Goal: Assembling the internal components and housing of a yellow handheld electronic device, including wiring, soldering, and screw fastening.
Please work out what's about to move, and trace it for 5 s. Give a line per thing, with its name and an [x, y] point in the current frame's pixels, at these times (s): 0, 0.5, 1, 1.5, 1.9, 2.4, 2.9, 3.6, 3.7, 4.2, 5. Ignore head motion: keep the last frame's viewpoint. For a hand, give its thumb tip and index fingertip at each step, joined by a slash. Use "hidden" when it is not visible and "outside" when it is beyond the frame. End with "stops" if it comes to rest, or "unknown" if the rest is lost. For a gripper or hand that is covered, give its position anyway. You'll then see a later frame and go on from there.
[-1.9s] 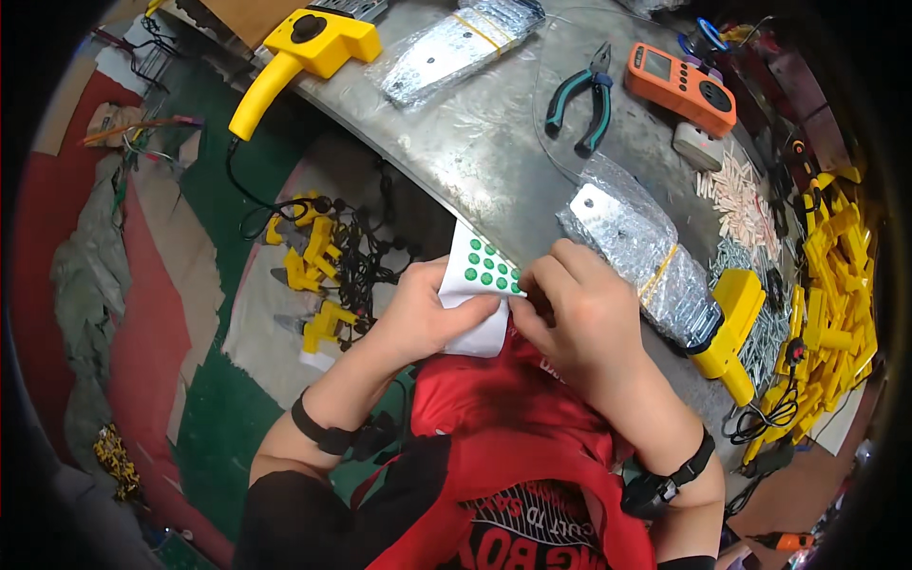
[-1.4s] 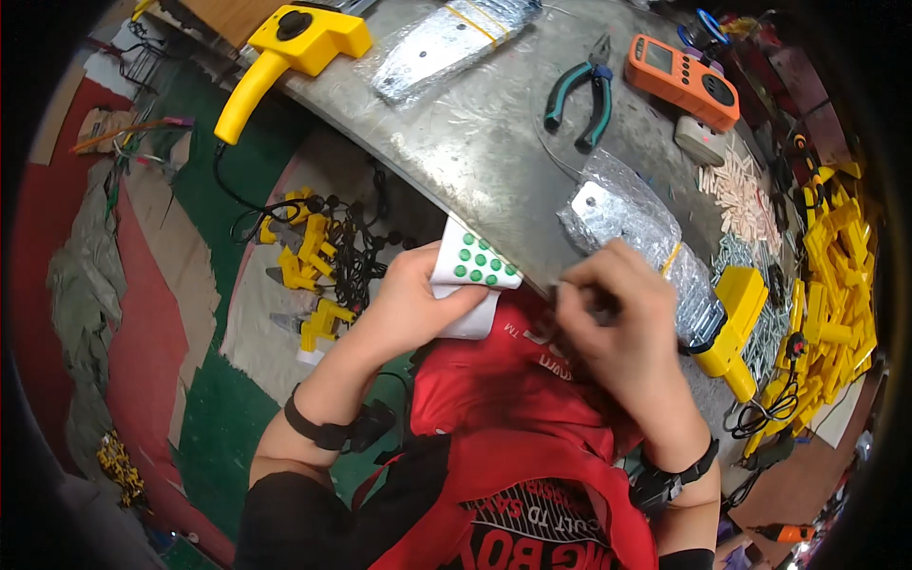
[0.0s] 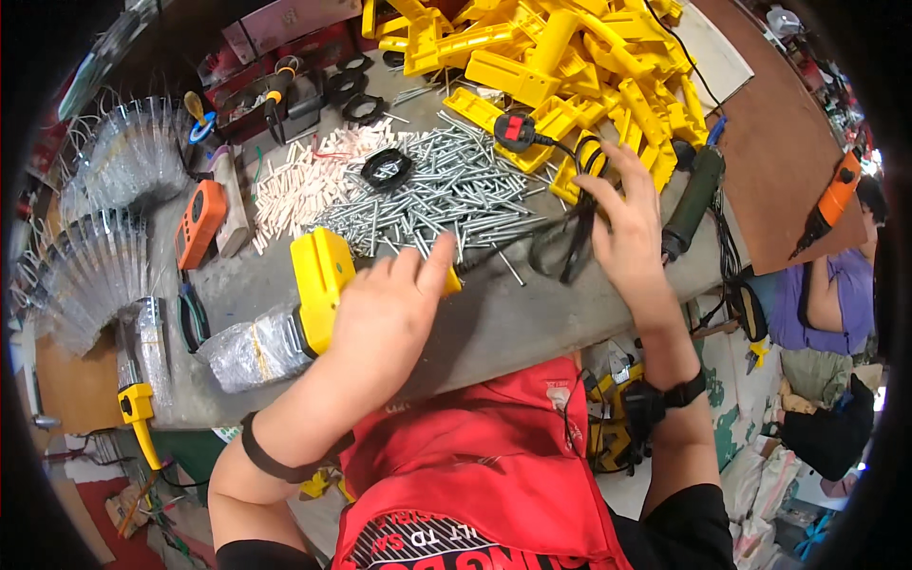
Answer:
assembled yellow tool with wrapped blade and power cord: [325, 306] [193, 403] [290, 532] [264, 517] [264, 517] hidden hidden hidden hidden hidden hidden
bubble-wrapped metal heating blade with white leads: [152, 356] [152, 356] [152, 356] [152, 356] [143, 341] [231, 331] [362, 304] hidden hidden hidden hidden
black plastic ring spacer: [386, 170] [386, 170] [386, 170] [386, 170] [386, 170] [386, 170] [402, 138] [428, 207] [437, 225] hidden hidden
left hand: [416, 297]/[444, 230] [96, 376]/[67, 316] [286, 541]/[285, 538] [299, 513]/[297, 512] [163, 355]/[139, 340] [239, 376]/[210, 301] [357, 346]/[345, 265] [375, 291]/[364, 281] [387, 279]/[371, 270] [362, 265]/[359, 247] [376, 295]/[348, 249]
right hand: [610, 210]/[585, 171] [131, 297]/[132, 261] [247, 315]/[233, 301] [280, 291]/[263, 276] [290, 367]/[263, 352] [330, 377]/[253, 318] [399, 188]/[406, 178] [413, 226]/[427, 217] [414, 246]/[423, 236] [366, 272]/[383, 253] [364, 290]/[371, 279]

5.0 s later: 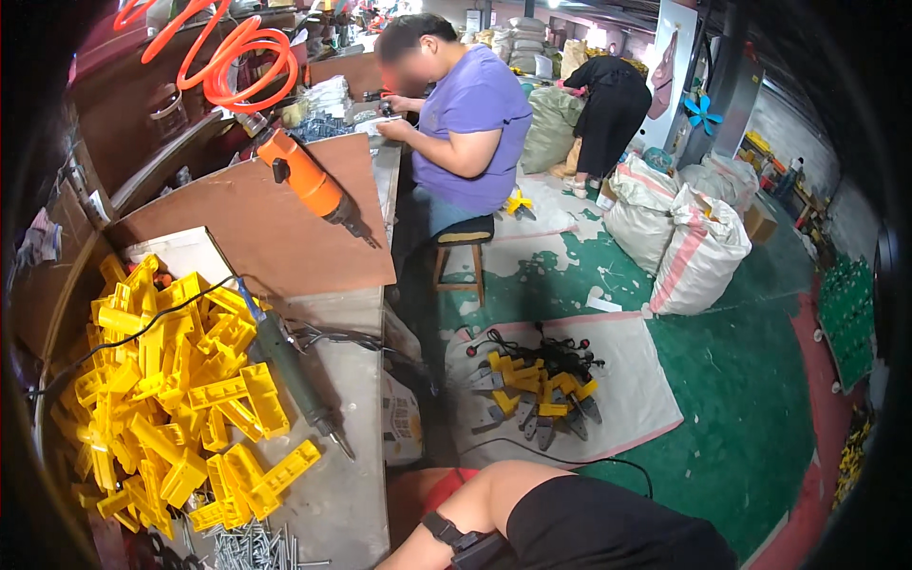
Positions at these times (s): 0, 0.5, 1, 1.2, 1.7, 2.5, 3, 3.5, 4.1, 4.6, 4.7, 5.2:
yellow plastic housing half: [221, 502] [221, 502] [221, 502] [221, 502] [220, 517] outside outside outside outside hidden hidden hidden
right hand: outside outside [294, 490]/[286, 480] [304, 468]/[282, 455] [247, 522]/[223, 504] [311, 545]/[301, 540] [331, 556]/[323, 544] [329, 547]/[320, 542] unknown

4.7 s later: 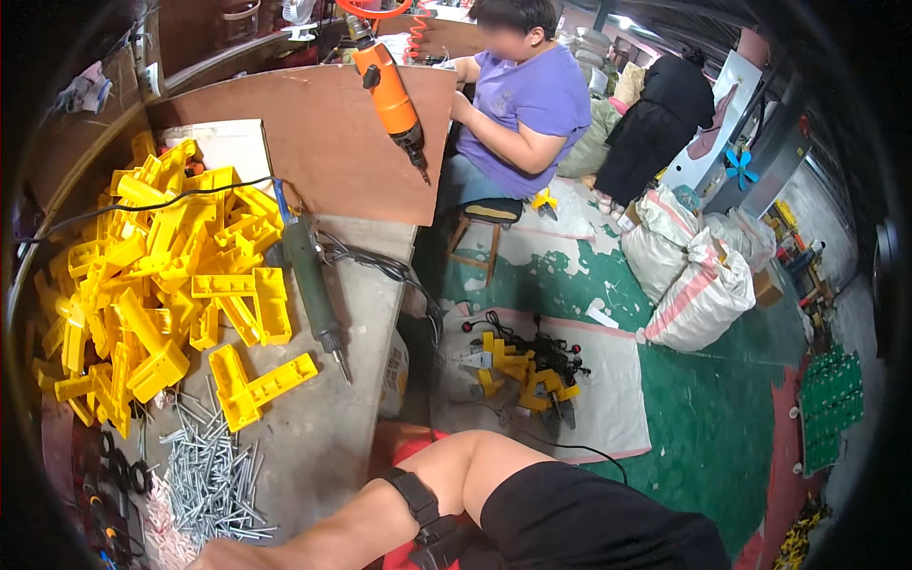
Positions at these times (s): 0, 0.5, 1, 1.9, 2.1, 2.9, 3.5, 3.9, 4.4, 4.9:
yellow plastic housing half: hidden hidden hidden outside [229, 550] [264, 559] [280, 562] [269, 560] [276, 567] [267, 566]
dark green electric screwdriver: [311, 285] [311, 285] [311, 285] [311, 285] [311, 285] [311, 285] [337, 264] [266, 416] [279, 441] [282, 447]
left hand: outside outside outside outside outside outside/[276, 550] outside/[263, 564] outside/[256, 549] outside/[267, 556] outside/[244, 556]
right hand: outside outside outside outside [277, 531]/[237, 531] [309, 551]/[300, 545] [325, 289]/[343, 231] [217, 344]/[193, 369] [239, 376]/[225, 400] [242, 385]/[233, 409]

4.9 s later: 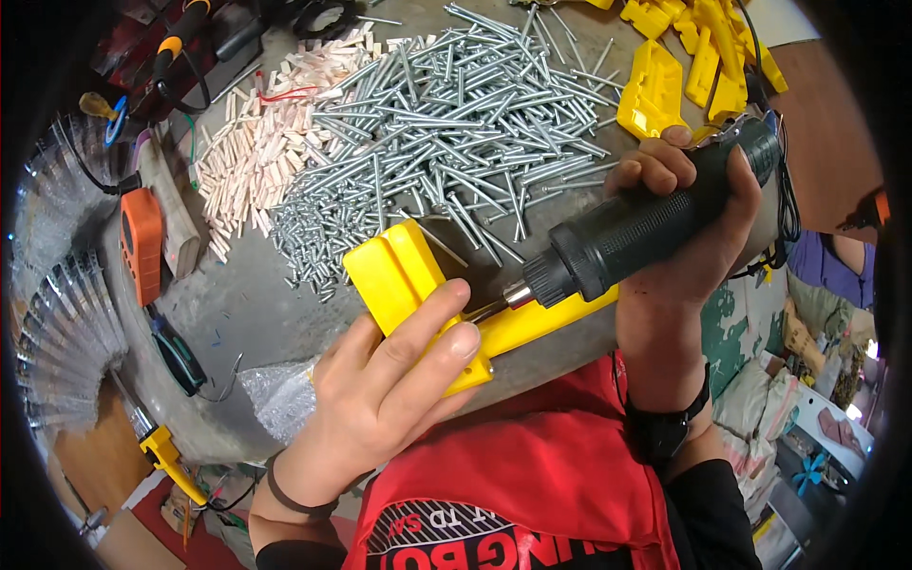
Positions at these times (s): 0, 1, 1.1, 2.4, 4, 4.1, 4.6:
bubble-wrapped metal heating blade with white leads: [288, 399] [302, 383] [299, 386] [350, 361] [359, 361] stops
black plastic ring spacer: hidden [412, 355] [410, 356] [463, 341] [427, 345] stops
yellow plastic housing half: [442, 321] [457, 307] [452, 307] [490, 283] [481, 340] stops
dark green electric screwdriver: [648, 221] [686, 262] [683, 265] [689, 263] [776, 147] stops
short green wire lead: [191, 138] [191, 138] [191, 138] [191, 138] hidden hidden [227, 122]
short red wire lead: [288, 94] [288, 94] [288, 94] [288, 94] [301, 87] [299, 83] [353, 128]
left hand: [466, 384]/[472, 309] [438, 397]/[390, 329] [438, 397]/[389, 329] [467, 383]/[414, 306] [206, 159]/[205, 148] [209, 154]/[209, 142] [247, 197]/[258, 193]
right hand: [749, 159]/[682, 134] [792, 214]/[745, 169] [788, 212]/[740, 169] [753, 231]/[729, 219] [298, 66]/[290, 59] [295, 68]/[286, 60] [320, 185]/[327, 168]

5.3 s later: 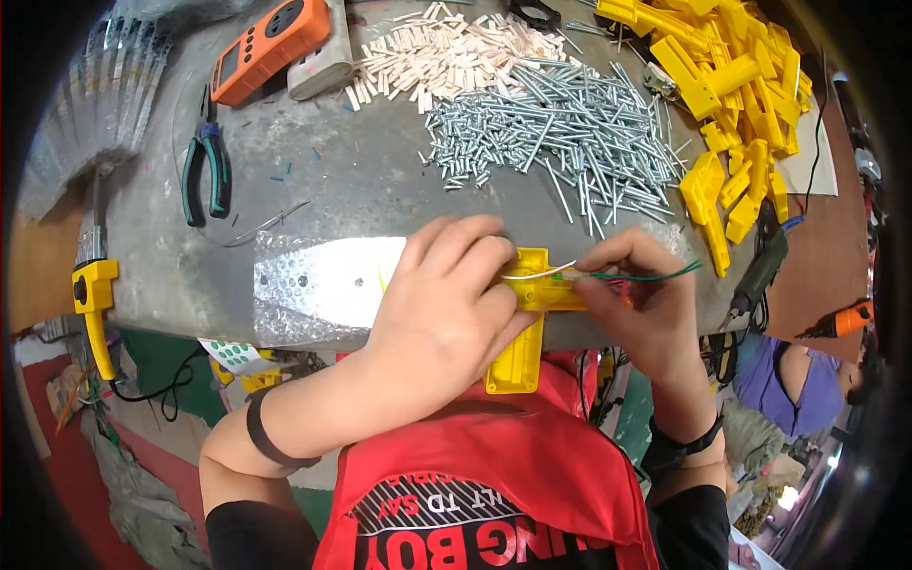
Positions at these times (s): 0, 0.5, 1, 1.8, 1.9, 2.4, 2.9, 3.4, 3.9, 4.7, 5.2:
bubble-wrapped metal heating blade with white leads: [342, 288] [337, 294] [336, 294] [335, 291] [335, 292] [329, 293] [293, 294] [282, 292] [285, 253] [298, 267] [297, 267]
yellow plastic housing half: [527, 306] [526, 313] [540, 304] [535, 316] [536, 315] [542, 304] [546, 306] [531, 310] [504, 270] [489, 286] [488, 286]
short green wire lead: [644, 276] [596, 296] [581, 263] [581, 263] [581, 289] [572, 269] [490, 442] [473, 410] [497, 209] hidden hidden
short red wire lead: [621, 289] [653, 264] [683, 238] [594, 273] [589, 290] [565, 294] [529, 348] [477, 418] [485, 354] [493, 270] [480, 258]
left hand: [507, 321]/[498, 302] [504, 337]/[506, 246] [504, 337]/[507, 250] [510, 333]/[511, 250] [512, 333]/[512, 251] [504, 336]/[514, 250] [528, 333]/[534, 238] [494, 312]/[535, 248] [513, 239]/[530, 208] [486, 208]/[500, 195] [480, 202]/[476, 221]
right hand: [577, 283]/[581, 272] [544, 286]/[555, 274] [609, 233]/[621, 232] [548, 311]/[557, 297] [544, 312]/[556, 300] [657, 255]/[654, 258] [609, 331]/[626, 302] [595, 335]/[613, 312] [577, 258]/[580, 253] [510, 247]/[518, 239] [514, 275]/[516, 262]

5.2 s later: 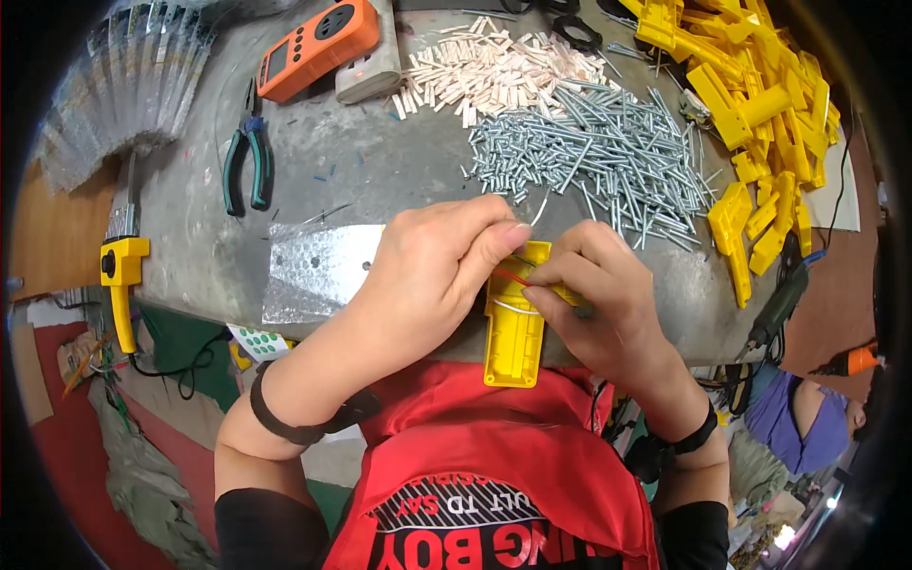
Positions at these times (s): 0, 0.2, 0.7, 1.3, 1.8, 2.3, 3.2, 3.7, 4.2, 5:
yellow plastic housing half: [517, 304] [516, 305] [539, 300] stops
short green wire lead: hidden hidden [589, 265] [568, 284] [568, 284] [568, 284] [568, 284] [568, 284] [568, 284] [538, 228]
short red wire lead: [513, 276] [522, 282] [510, 325] [579, 266] [522, 318] [525, 320] [531, 310] [529, 314] [528, 314] [538, 220]
left hand: [518, 224]/[513, 241] [516, 238]/[504, 247] [527, 240]/[551, 182] [556, 267]/[560, 261] [518, 262]/[519, 251] [534, 238]/[531, 232] [523, 253]/[530, 239] [532, 249]/[536, 241] [542, 252]/[545, 245] [512, 276]/[529, 253]
right hand: [544, 295]/[546, 283] [548, 310]/[547, 296] [554, 279]/[558, 263] [597, 277]/[599, 268] [585, 221]/[586, 217] [582, 246]/[574, 230] [563, 257]/[556, 271] [571, 239]/[574, 238] [579, 248]/[585, 245] [537, 314]/[547, 305]

